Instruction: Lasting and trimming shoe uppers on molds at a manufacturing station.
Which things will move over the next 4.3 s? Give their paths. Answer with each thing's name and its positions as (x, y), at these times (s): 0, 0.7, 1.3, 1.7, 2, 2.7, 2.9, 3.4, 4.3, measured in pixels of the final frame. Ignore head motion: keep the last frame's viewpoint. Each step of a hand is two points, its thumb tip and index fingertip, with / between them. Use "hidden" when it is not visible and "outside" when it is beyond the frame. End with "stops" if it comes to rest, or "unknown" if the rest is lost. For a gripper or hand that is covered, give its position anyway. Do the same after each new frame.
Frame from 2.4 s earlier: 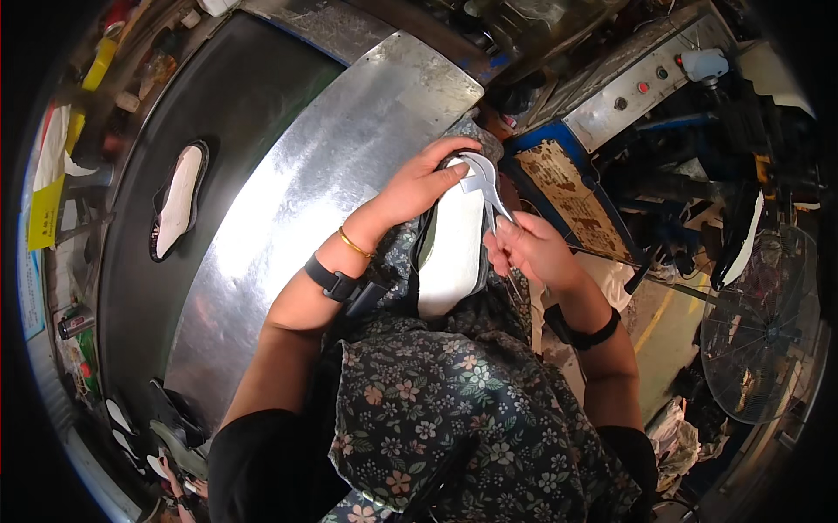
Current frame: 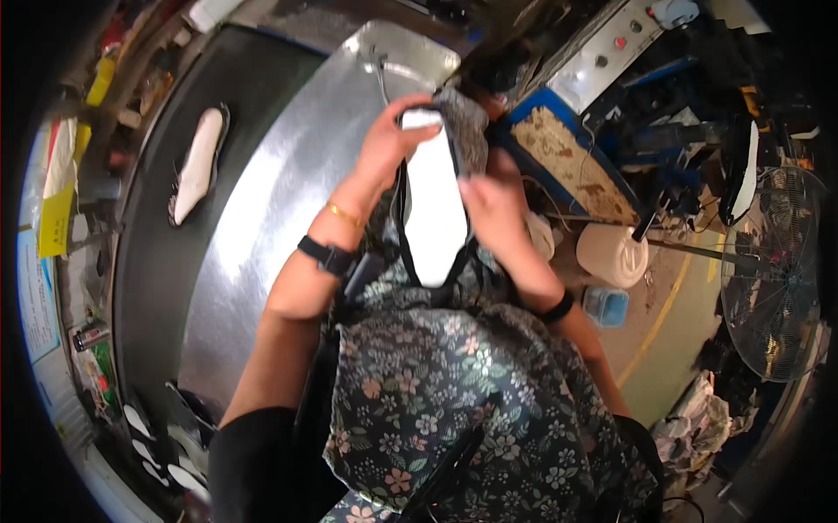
metal lasting pliers: (381, 76) (381, 76) (381, 76) (381, 76) (381, 76) (379, 63) (498, 110) (496, 278) (484, 260)
black loafer on last, white insole: (433, 199) (447, 219) (425, 189) (422, 184) (443, 189) (480, 255) (488, 251) (484, 267) (484, 258)
left hand: (439, 126)/(432, 100) (436, 153)/(424, 129) (401, 132)/(391, 147) (397, 182)/(374, 166) (345, 105)/(396, 110) (452, 267)/(455, 242) (455, 257)/(452, 234) (448, 273)/(455, 243) (467, 263)/(462, 247)
right hand: (469, 173)/(471, 169) (454, 171)/(460, 169) (434, 178)/(433, 155) (431, 185)/(444, 153) (463, 179)/(453, 147) (374, 69)/(379, 77) (520, 150)/(517, 184) (508, 311)/(508, 313) (488, 291)/(496, 284)

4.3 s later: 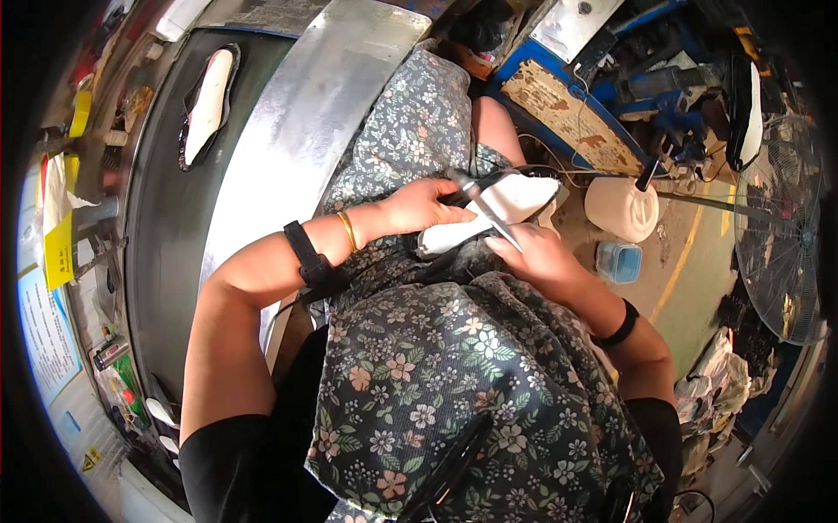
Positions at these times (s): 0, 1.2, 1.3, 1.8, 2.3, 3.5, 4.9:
metal lasting pliers: (484, 209) (532, 210) (531, 211) (562, 216) (548, 182) (375, 31) (343, 64)
black loafer on last, white insole: (490, 213) (490, 208) (491, 207) (487, 205) (474, 202) (289, 129) (270, 139)
black loafer on last, white insole: (746, 115) (746, 115) (746, 115) (746, 115) (746, 115) (746, 115) (448, 116)
left hand: (472, 220)/(465, 205) (503, 199)/(497, 164) (510, 203)/(508, 170) (519, 193)/(502, 169) (497, 213)/(507, 167) (337, 163)/(298, 118) (391, 57)/(425, 58)
right hand: (495, 245)/(504, 239) (529, 233)/(537, 228) (528, 234)/(536, 228) (556, 253)/(559, 252) (546, 200)/(542, 226) (379, 62)/(388, 49) (496, 226)/(541, 104)

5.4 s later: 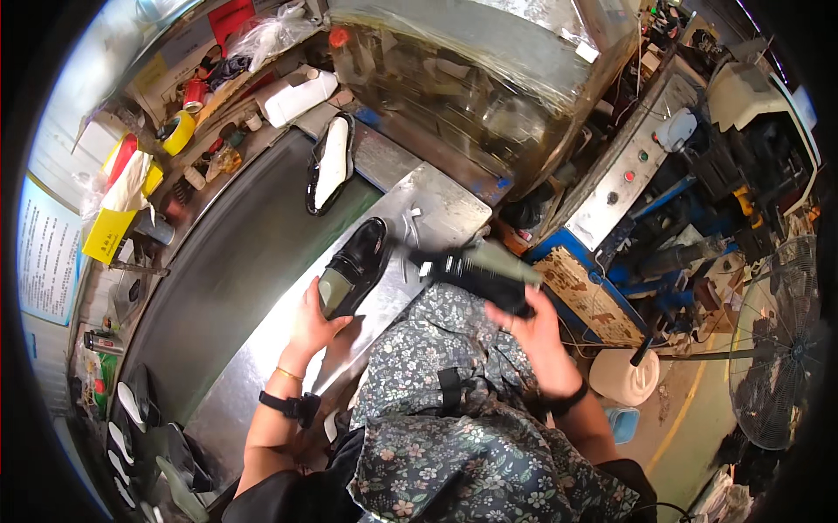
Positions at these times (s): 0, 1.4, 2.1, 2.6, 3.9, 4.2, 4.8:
black loafer on last, white insole: (352, 269) (751, 269) (751, 266) (748, 247) (734, 262) stops
black loafer on last, white insole: (478, 272) (447, 136) stops
black loafer on last, white insole: (330, 162) (330, 162) (330, 162) (330, 162) (460, 330) (473, 338) (470, 339)
left hand: (347, 317)/(317, 279) (413, 353)/(418, 341) (422, 372)/(426, 359) (408, 319)/(411, 312) (459, 280)/(447, 244) (472, 292)/(467, 269) (472, 291)/(463, 267)
right hand: (527, 291)/(514, 278) (730, 279)/(752, 264) (733, 269)/(750, 251) (711, 268)/(737, 250) (488, 309)/(479, 306) (494, 309)/(469, 323) (505, 310)/(475, 317)

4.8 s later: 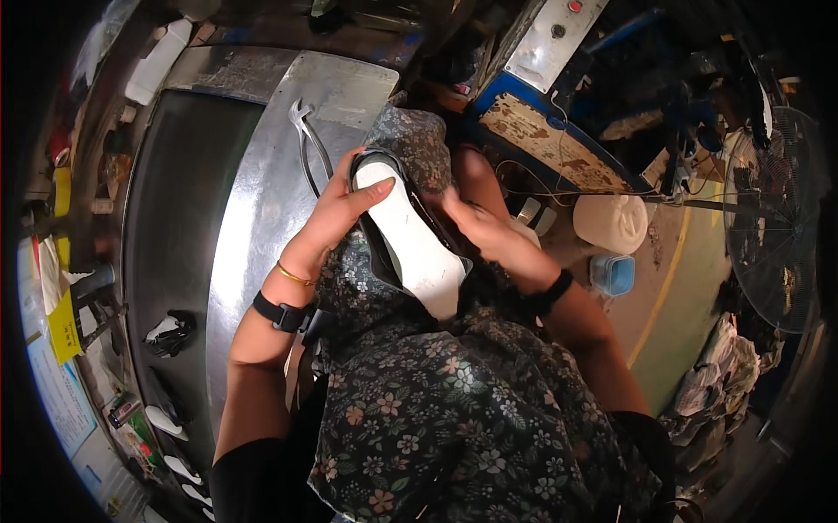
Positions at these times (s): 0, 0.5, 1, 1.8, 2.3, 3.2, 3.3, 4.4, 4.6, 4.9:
black loafer on last, white insole: (409, 238) (416, 236) (405, 226) (375, 223) (388, 230) (400, 243) (396, 243) (402, 234) (406, 238) (370, 257)
left hand: (392, 180)/(378, 150) (399, 172)/(375, 142) (334, 165)/(352, 153) (346, 184)/(376, 181) (383, 327)/(325, 220) (379, 186)/(400, 185) (373, 195)/(390, 190) (373, 178)/(383, 180) (367, 176)/(376, 181) (310, 174)/(347, 170)
right hand: (445, 188)/(414, 203) (443, 215)/(429, 212) (424, 212)/(413, 189) (412, 213)/(411, 176) (511, 177)/(468, 145) (431, 202)/(444, 185) (432, 207)/(441, 192) (403, 169)/(411, 175) (406, 170)/(417, 172) (544, 129)/(532, 117)

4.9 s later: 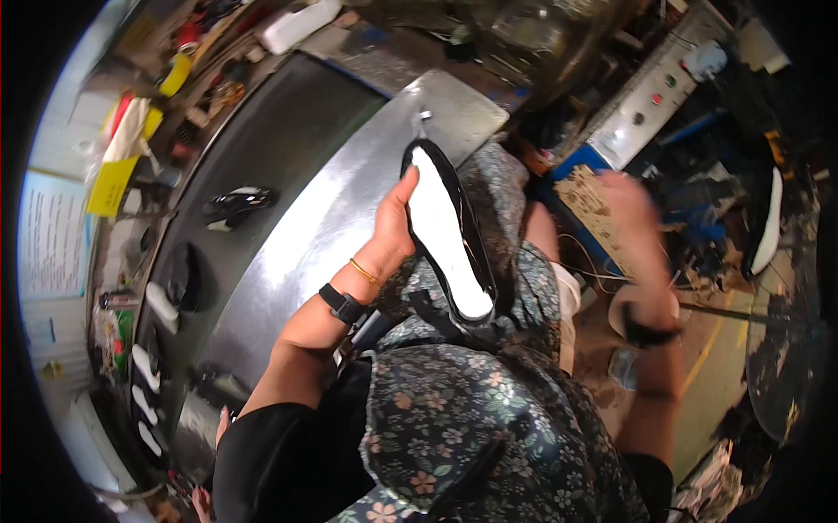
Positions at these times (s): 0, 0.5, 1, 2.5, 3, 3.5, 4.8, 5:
black loafer on last, white insole: (765, 220) (768, 201) (518, 211) (490, 68) stops
black loafer on last, white insole: (448, 235) (350, 194) (326, 219) (373, 270) (758, 205) (787, 220) (770, 183) (770, 183)
black loafer on last, white insole: (238, 205) (238, 205) (238, 205) (238, 205) (238, 205) (238, 205) (254, 165) (271, 148)
left hand: (410, 164)/(440, 175) (365, 169)/(348, 136) (486, 138)/(521, 147) (339, 203)/(364, 202) (476, 237)/(490, 221) (421, 255)/(426, 245) (279, 155)/(286, 171) (300, 186)/(308, 174)
right hand: (609, 191)/(602, 180) (744, 220)/(771, 205) (532, 302)/(598, 205) (452, 310)/(455, 241) (694, 257)/(717, 218) (761, 229)/(780, 216) (644, 226)/(652, 206) (533, 215)/(534, 198)

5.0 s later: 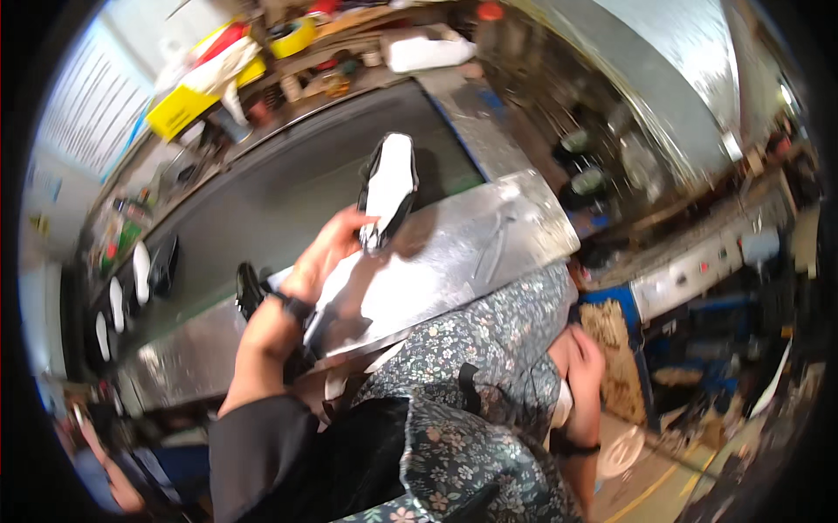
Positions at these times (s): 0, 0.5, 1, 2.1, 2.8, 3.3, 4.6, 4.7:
black loafer on last, white insole: (389, 190) (524, 365) (533, 359) (523, 367) (528, 366) (521, 367) (512, 345) (519, 347)
left hand: (380, 224)/(391, 215) (538, 350)/(548, 278) (545, 338)/(557, 286) (521, 329)/(526, 297) (523, 329)/(528, 297) (525, 323)/(526, 291) (500, 289)/(505, 292) (507, 286)/(513, 294)
right hand: (569, 342)/(575, 327) (543, 315)/(560, 289) (548, 323)/(555, 296) (553, 349)/(530, 349) (545, 351)/(524, 353) (536, 325)/(522, 334) (534, 331)/(551, 307) (539, 336)/(556, 311)

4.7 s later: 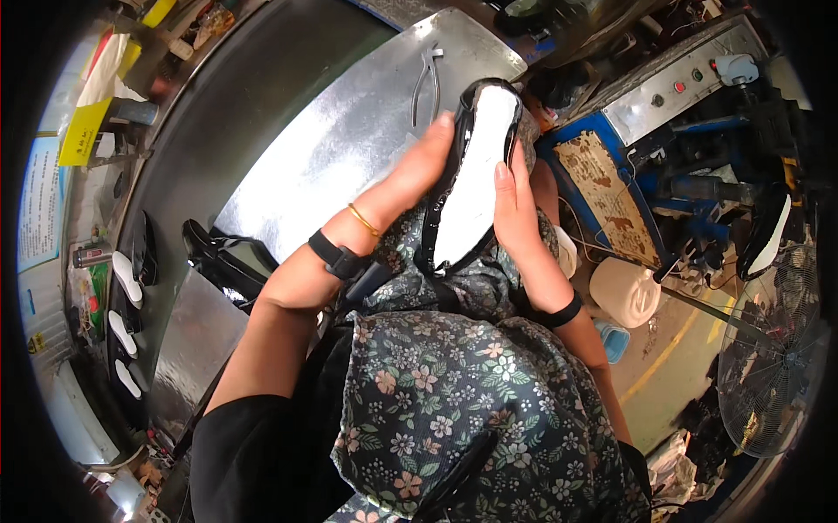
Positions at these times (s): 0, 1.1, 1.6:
metal lasting pliers: (427, 81) (432, 77) (584, 142)
black loafer on last, white insole: (471, 179) (470, 194) (473, 199)
left hand: (443, 122)/(458, 133) (438, 81)/(462, 95) (465, 95)/(487, 111)
right hand: (499, 168)/(513, 136) (415, 105)/(431, 93) (575, 195)/(556, 214)

